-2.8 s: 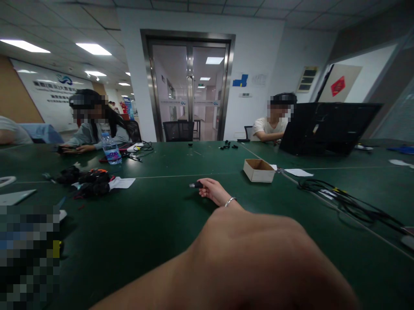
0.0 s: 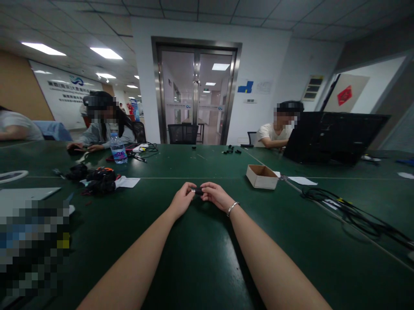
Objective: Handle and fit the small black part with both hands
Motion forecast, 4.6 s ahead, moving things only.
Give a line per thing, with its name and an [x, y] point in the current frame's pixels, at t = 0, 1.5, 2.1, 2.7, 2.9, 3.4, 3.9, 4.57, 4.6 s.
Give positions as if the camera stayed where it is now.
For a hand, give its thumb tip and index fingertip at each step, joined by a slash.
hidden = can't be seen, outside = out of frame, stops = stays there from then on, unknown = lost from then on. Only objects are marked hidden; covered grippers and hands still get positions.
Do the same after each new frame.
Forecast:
left hand: [194, 192]/[196, 187] [196, 189]/[198, 188] [194, 187]/[198, 189] [195, 189]/[197, 188] [195, 188]/[198, 189] [195, 189]/[197, 187] [193, 185]/[197, 190] [194, 183]/[194, 188] [194, 182]/[194, 187]

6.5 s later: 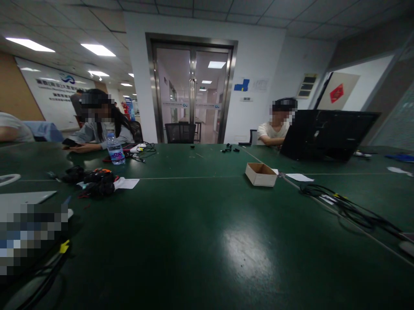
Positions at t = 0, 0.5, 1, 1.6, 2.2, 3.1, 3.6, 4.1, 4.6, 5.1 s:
small black part with metal tip: hidden hidden [260, 210] [203, 188] [200, 185] stops

